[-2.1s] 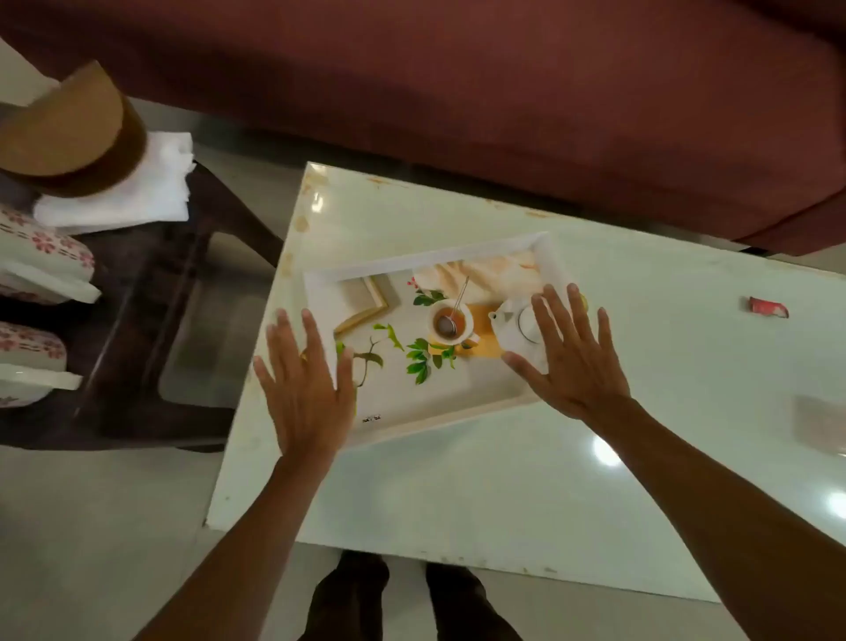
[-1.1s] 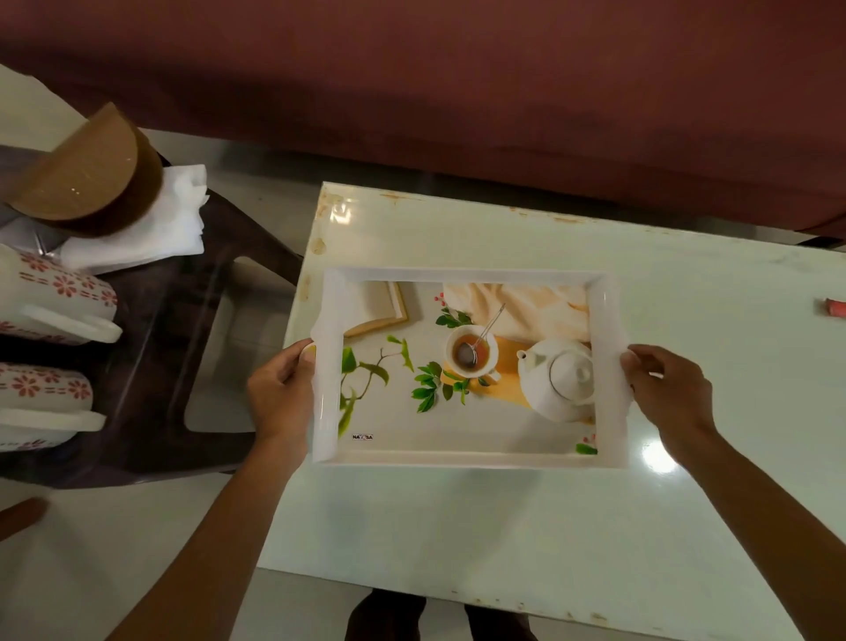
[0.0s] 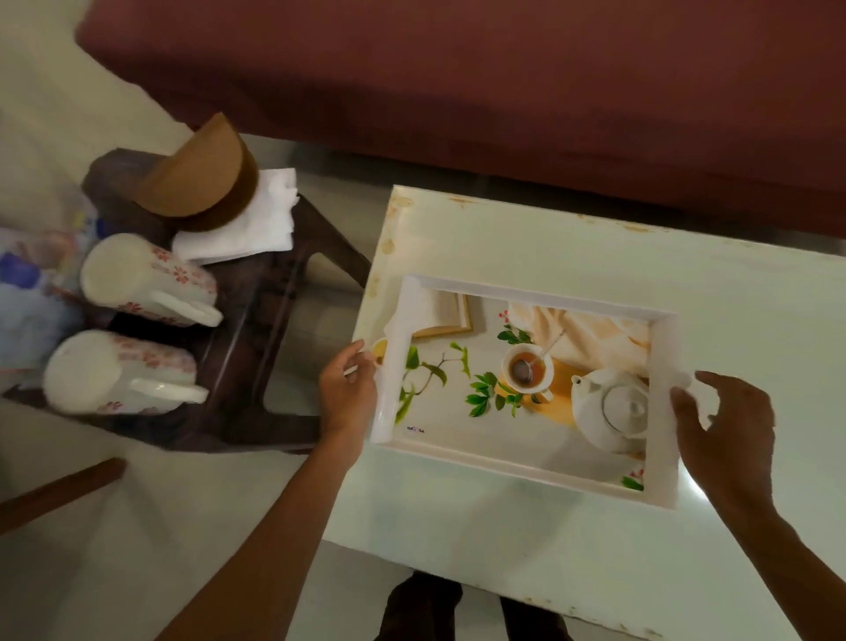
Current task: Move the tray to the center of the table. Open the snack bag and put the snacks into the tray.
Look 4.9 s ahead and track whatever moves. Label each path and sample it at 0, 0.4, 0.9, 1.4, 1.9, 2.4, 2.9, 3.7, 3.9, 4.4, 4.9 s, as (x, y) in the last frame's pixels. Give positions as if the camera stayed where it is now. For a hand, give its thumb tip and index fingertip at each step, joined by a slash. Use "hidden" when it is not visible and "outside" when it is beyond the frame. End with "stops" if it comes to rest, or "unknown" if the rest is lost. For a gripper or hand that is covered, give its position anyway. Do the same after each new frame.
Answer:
white printed serving tray: (526, 390) (561, 385) stops
clear zip bag with blue seal: (37, 271) (37, 271) (37, 271) (21, 248) outside outside (534, 351) (587, 396) (575, 376) (590, 367) (564, 349)
left hand: (366, 353)/(365, 342) (310, 423)/(315, 401) outside outside outside unknown
right hand: (677, 396)/(697, 379) (573, 363)/(585, 327) (140, 261)/(160, 191) outside outside unknown

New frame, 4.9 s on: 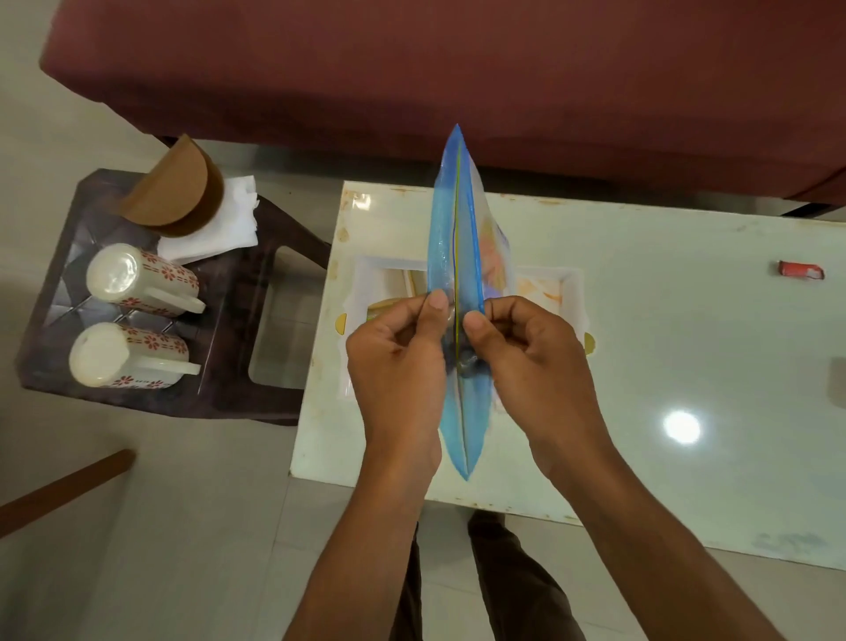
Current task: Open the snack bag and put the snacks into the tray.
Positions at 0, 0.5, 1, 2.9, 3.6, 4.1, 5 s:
clear zip bag with blue seal: (463, 301) (435, 317) (382, 323) (369, 318) (374, 342) (388, 343) (403, 353)
orange Kurkure snack packet: hidden hidden hidden (608, 273) (578, 305) stops
orange Kurkure snack packet: hidden hidden hidden (380, 275) (380, 275) (380, 275) (411, 340)
left hand: (439, 293)/(455, 292) (370, 290)/(389, 286) (284, 291)/(318, 302) (297, 291)/(312, 319) (309, 302)/(323, 316) (330, 310)/(344, 306) (363, 312)/(373, 308)
right hand: (470, 308)/(462, 321) (512, 302)/(493, 307) (479, 294)/(457, 302) (686, 232)/(684, 231) (595, 287)/(609, 286) (544, 269)/(541, 268) (430, 352)/(418, 346)

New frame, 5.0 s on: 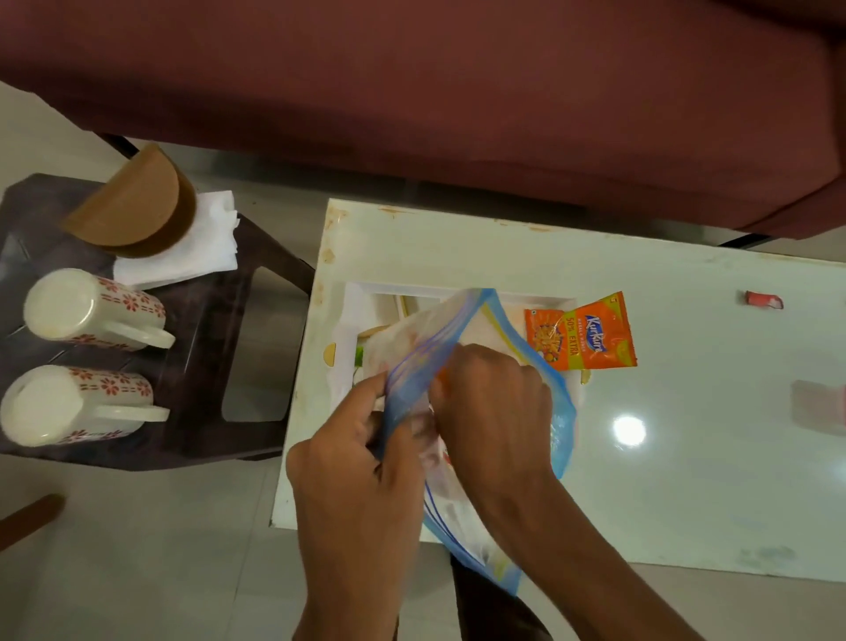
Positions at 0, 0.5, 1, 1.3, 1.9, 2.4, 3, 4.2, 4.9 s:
clear zip bag with blue seal: (463, 423) (419, 371) (405, 387) (396, 403) (447, 413) (451, 437) (367, 394) (365, 410) (418, 457)
orange Kurkure snack packet: (438, 389) (653, 342) (584, 410) (582, 410) (588, 423) stops
pink snack packet: (427, 352) (427, 352) (427, 352) (427, 352) (427, 352) (402, 366) (397, 355) (550, 333) (544, 336)
orange Kurkure snack packet: hidden hidden hidden hidden hidden hidden hidden (390, 391) (408, 389)
left hand: (411, 373)/(415, 364) (350, 332)/(360, 326) (338, 357)/(348, 349) (326, 370)/(330, 369) (362, 388)/(373, 376) (367, 394)/(389, 399) (300, 355)/(324, 355) (277, 380)/(305, 374) (338, 424)/(357, 412)
right hand: (457, 401)/(449, 397) (769, 312)/(754, 278) (612, 398)/(624, 390) (610, 401)/(623, 392) (640, 391)/(635, 374) (425, 368)/(422, 361) (397, 351)/(409, 333) (567, 303)/(576, 309) (427, 414)/(415, 396)

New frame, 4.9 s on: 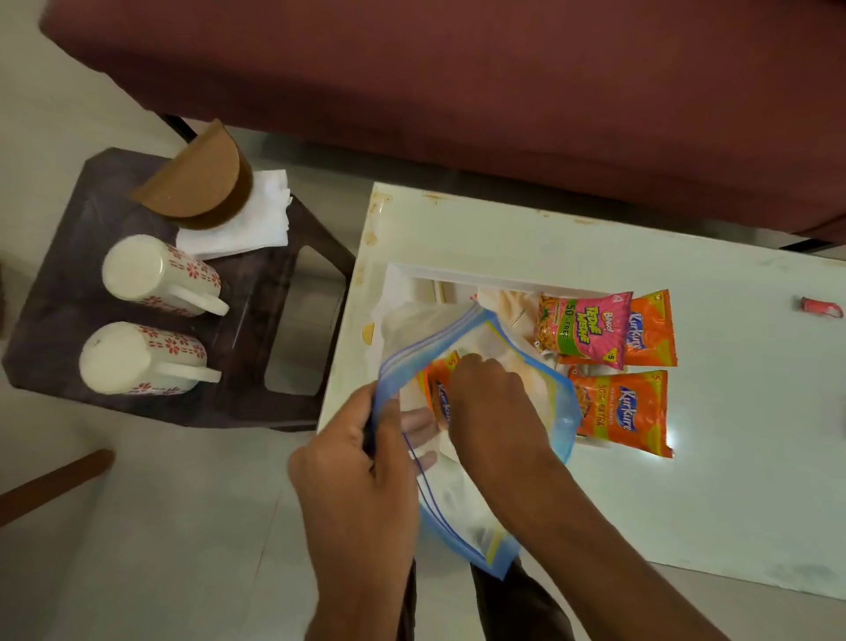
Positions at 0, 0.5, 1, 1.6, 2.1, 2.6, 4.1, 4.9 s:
clear zip bag with blue seal: (469, 423) (473, 422) (436, 366) (442, 374) (453, 380) (467, 401) (401, 379) (416, 409)
orange Kurkure snack packet: (449, 367) (452, 373) (713, 375) (593, 401) (588, 403) (615, 387) stops
orange Kurkure snack packet: (440, 399) (440, 399) (440, 399) (440, 399) (440, 399) (440, 399) (670, 414) (558, 400)
left hand: (396, 386)/(413, 377) (409, 399)/(411, 379) (367, 324)/(392, 334) (378, 332)/(393, 325) (388, 341)/(402, 334) (410, 372)/(415, 359) (345, 353)/(357, 351) (365, 381)/(366, 376)
right hand: (468, 392)/(456, 375) (451, 385)/(448, 367) (752, 379)/(765, 341) (612, 390)/(619, 385) (627, 396)/(632, 389) (447, 398)/(447, 364) (726, 383)/(729, 371) (590, 374)/(586, 381)

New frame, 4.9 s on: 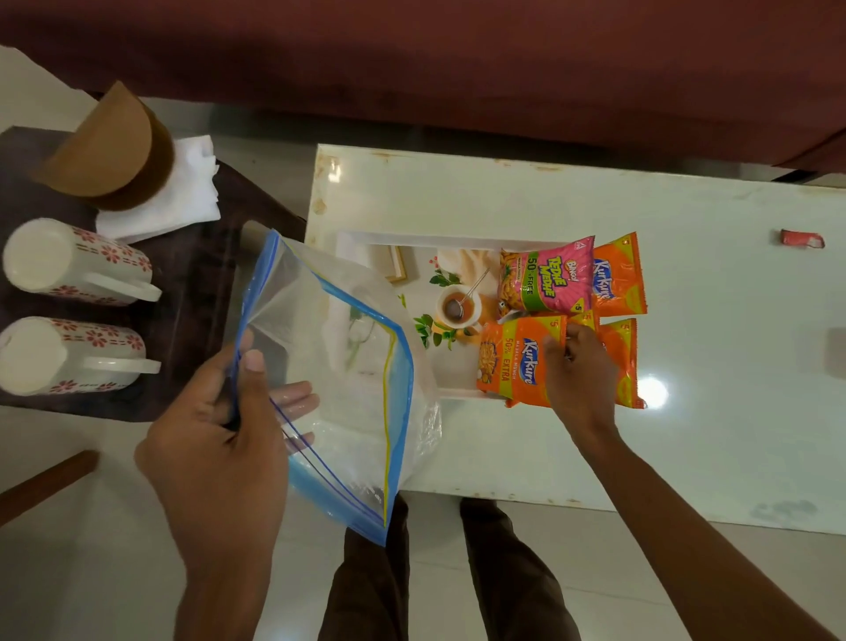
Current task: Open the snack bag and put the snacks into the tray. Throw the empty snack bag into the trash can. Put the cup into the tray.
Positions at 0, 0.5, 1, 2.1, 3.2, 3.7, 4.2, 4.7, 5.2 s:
clear zip bag with blue seal: (341, 381) (388, 376) (567, 364) outside outside outside outside outside hidden
left hand: (273, 354)/(283, 350) (294, 348)/(300, 323) (482, 399)/(424, 342) outside outside outside outside outside (597, 515)/(556, 453)
right hand: (553, 329)/(551, 337) (530, 405)/(565, 346) (627, 391)/(612, 364) outside outside outside outside outside (606, 463)/(639, 390)

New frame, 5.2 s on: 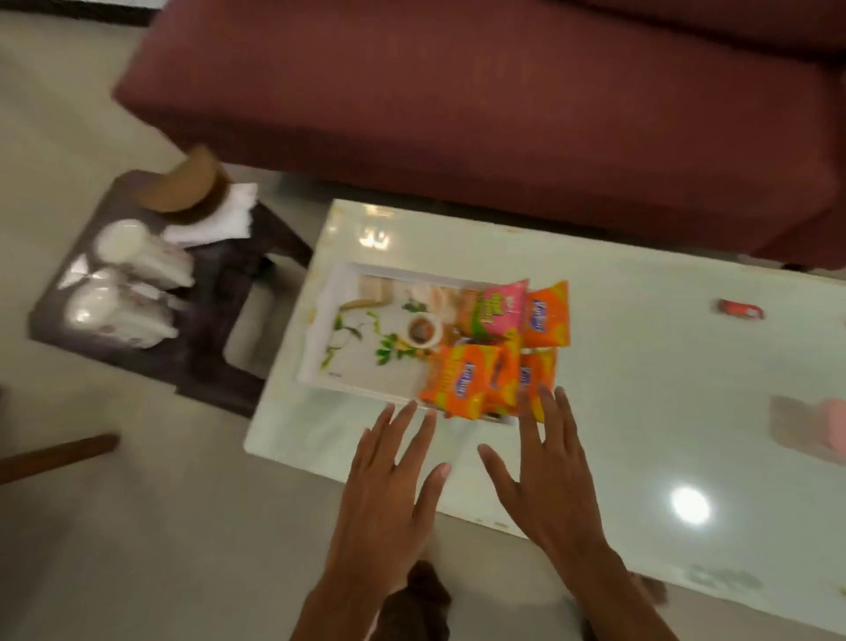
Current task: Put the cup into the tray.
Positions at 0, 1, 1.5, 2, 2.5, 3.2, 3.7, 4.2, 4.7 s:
white mug with red flowers: (119, 313) (119, 313) (116, 312) (247, 317) (388, 338) (388, 352) stops
left hand: (446, 464)/(433, 419) (35, 313)/(29, 307) (78, 307)/(97, 301) (202, 302)/(225, 291) (363, 318)/(377, 314) (367, 332)/(376, 327) (299, 315)/(311, 303) (58, 245)/(62, 239) (104, 242)/(127, 241)
right hand: (485, 446)/(525, 391) (128, 337)/(148, 309) (135, 329)/(148, 312) (258, 344)/(267, 329) (389, 367)/(395, 362) (395, 371)/(403, 369) (402, 360)/(400, 342) (166, 276)/(181, 260) (151, 271)/(167, 257)

